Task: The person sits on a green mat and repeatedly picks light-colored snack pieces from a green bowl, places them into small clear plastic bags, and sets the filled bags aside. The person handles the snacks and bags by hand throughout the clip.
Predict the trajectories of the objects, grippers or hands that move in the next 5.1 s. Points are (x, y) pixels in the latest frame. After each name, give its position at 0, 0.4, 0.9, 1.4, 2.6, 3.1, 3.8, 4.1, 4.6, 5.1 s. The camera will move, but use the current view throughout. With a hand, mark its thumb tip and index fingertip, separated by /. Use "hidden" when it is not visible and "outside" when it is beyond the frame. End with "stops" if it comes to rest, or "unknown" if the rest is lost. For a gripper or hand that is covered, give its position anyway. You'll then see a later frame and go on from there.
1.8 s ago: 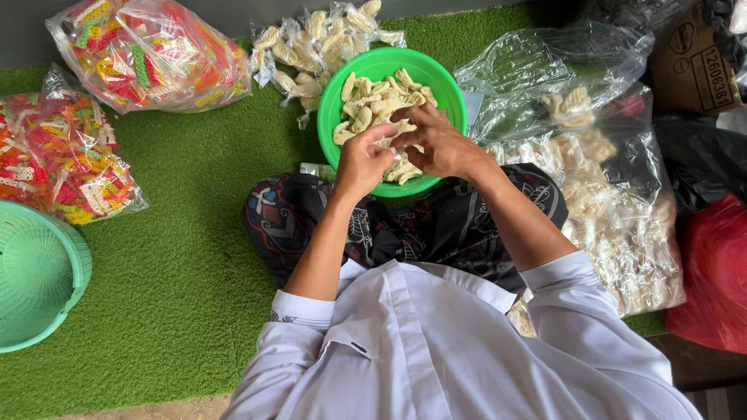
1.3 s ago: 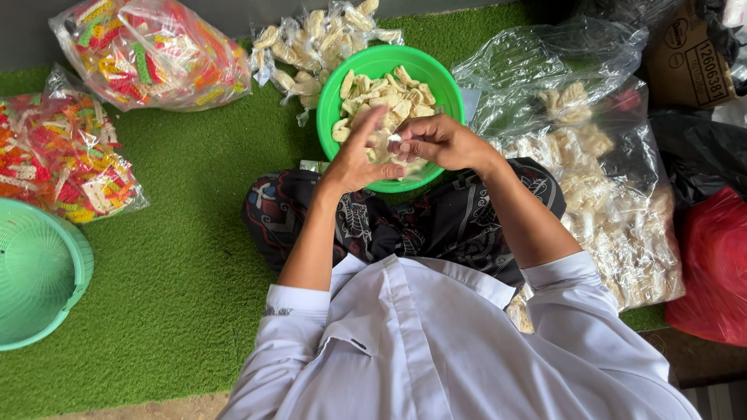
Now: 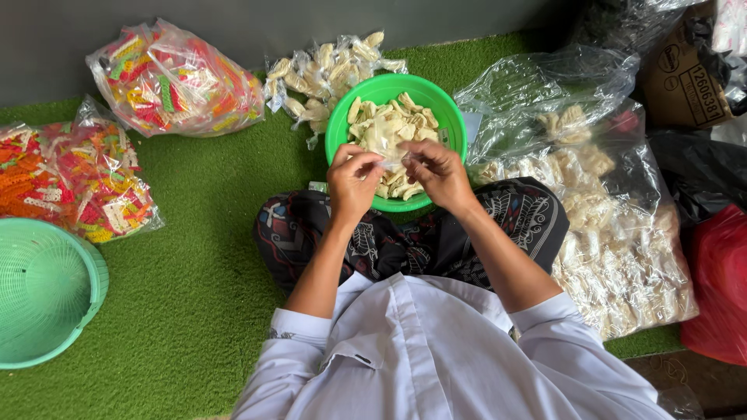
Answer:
small clear plastic bag: (383, 146) (444, 218) (414, 203) (393, 189) (397, 195) (395, 188) hidden hidden hidden hidden
pale snack piece: (381, 138) (453, 219) (422, 210) (397, 193) hidden (394, 196) hidden hidden hidden hidden
small clear plastic bag: hidden hidden hidden hidden hidden hidden hidden hidden (480, 131) (449, 159)
left hand: (384, 167)/(382, 158) (419, 214)/(420, 206) (405, 190)/(403, 187) (391, 178)/(388, 175) (395, 185)/(399, 186) (392, 165)/(405, 177) (400, 211)/(405, 193) (396, 214)/(400, 198) (402, 216)/(406, 199) (437, 177)/(420, 146)
right hand: (404, 165)/(398, 157) (413, 212)/(412, 212) (407, 185)/(400, 184) (399, 188)/(395, 174) (403, 191)/(404, 186) (435, 171)/(433, 169) (466, 132)/(469, 115) (473, 154)/(477, 150) (500, 141)/(501, 135) (478, 141)/(477, 129)

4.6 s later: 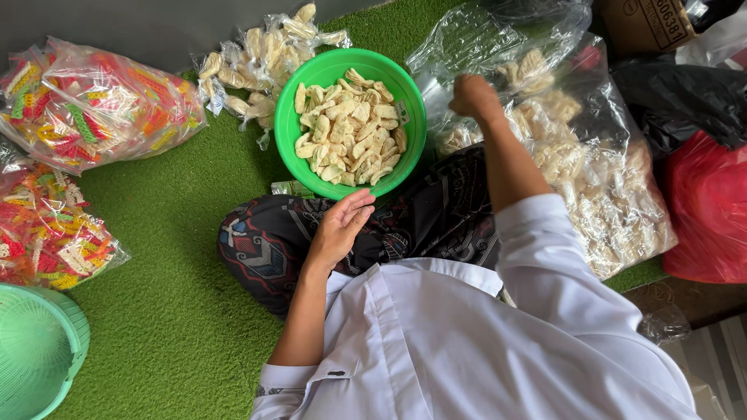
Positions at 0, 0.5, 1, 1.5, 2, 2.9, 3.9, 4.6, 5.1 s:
small clear plastic bag: (435, 97) (402, 142) (364, 151) (369, 156) (366, 198) (360, 218) (333, 212) (340, 196) (346, 188)
left hand: (367, 211)/(369, 191) (393, 164)/(370, 133) (357, 155)/(356, 149) (354, 166)/(355, 157) (359, 183)/(357, 177) (340, 196)/(347, 208) (307, 204)/(318, 197) (315, 188)/(324, 181) (324, 185)/(330, 174)
right hand: (458, 104)/(459, 97) (429, 118)/(426, 104) (447, 104)/(432, 95) (436, 111)/(436, 91) (368, 174)/(375, 175) (362, 199)/(366, 199) (386, 136)/(387, 129) (378, 131)/(374, 120) (353, 144)/(345, 142)

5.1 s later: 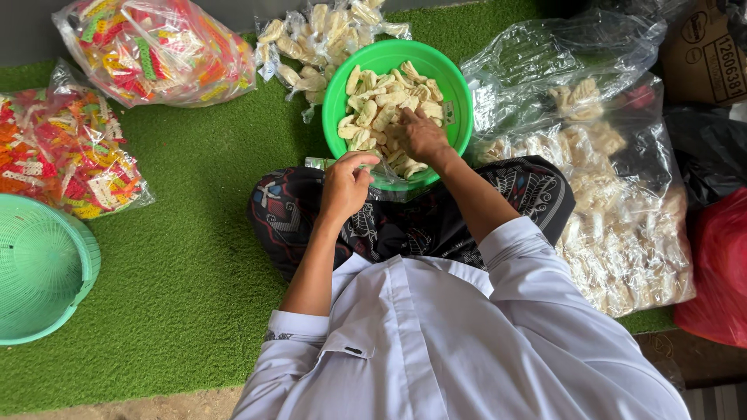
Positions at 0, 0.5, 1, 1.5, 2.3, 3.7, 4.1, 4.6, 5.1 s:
small clear plastic bag: (388, 176) (391, 156) (384, 147) (394, 157) (389, 120) (392, 169) (395, 164) (396, 167) (406, 169)
pale snack piece: hidden (385, 132) (381, 137) (388, 188) (387, 105) (395, 176) (410, 168) (413, 169) (394, 144)
left hand: (367, 169)/(375, 160) (381, 158)/(381, 141) (392, 152)/(379, 110) (398, 155)/(406, 156) (391, 144)/(387, 133) (387, 160)/(386, 154) (389, 158)/(388, 149) (394, 162)/(394, 158) (398, 164)/(399, 162)
right hand: (398, 137)/(390, 133) (395, 131)/(392, 123) (403, 159)/(395, 148) (401, 121)/(400, 123) (402, 149)/(402, 143) (398, 166)/(395, 156) (397, 171)/(393, 156) (397, 171)/(405, 157) (404, 173)/(406, 164)

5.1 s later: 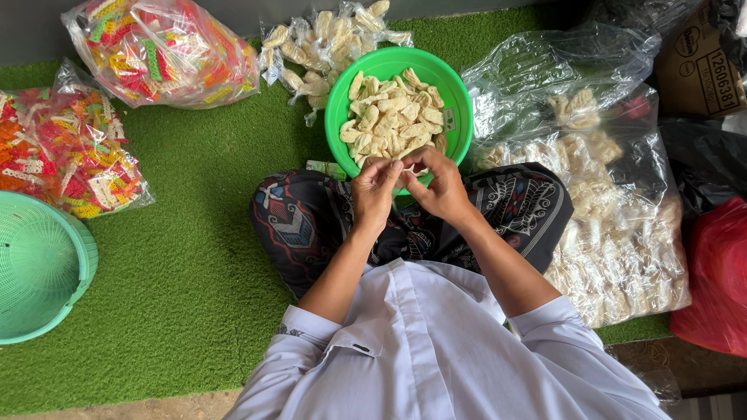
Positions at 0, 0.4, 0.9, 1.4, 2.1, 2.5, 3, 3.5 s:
small clear plastic bag: (407, 171) (407, 185) (359, 93) hidden hidden hidden hidden hidden
pale snack piece: (397, 146) (382, 126) (362, 100) hidden hidden hidden hidden hidden
small clear plastic bag: hidden hidden hidden hidden (419, 181) (411, 188) (374, 187) (358, 181)
left hand: (400, 167)/(400, 165) (400, 177)/(405, 177) (359, 116)/(323, 86) (414, 174)/(406, 146) (421, 153)/(415, 156) (402, 175)/(398, 175) (352, 185)/(352, 183) (343, 181)/(348, 173)
right hand: (406, 175)/(408, 167) (403, 184)/(410, 176) (485, 130)/(483, 124) (498, 108)/(495, 105) (431, 157)/(427, 142) (414, 173)/(409, 168) (420, 153)/(414, 150) (414, 159)/(417, 145)

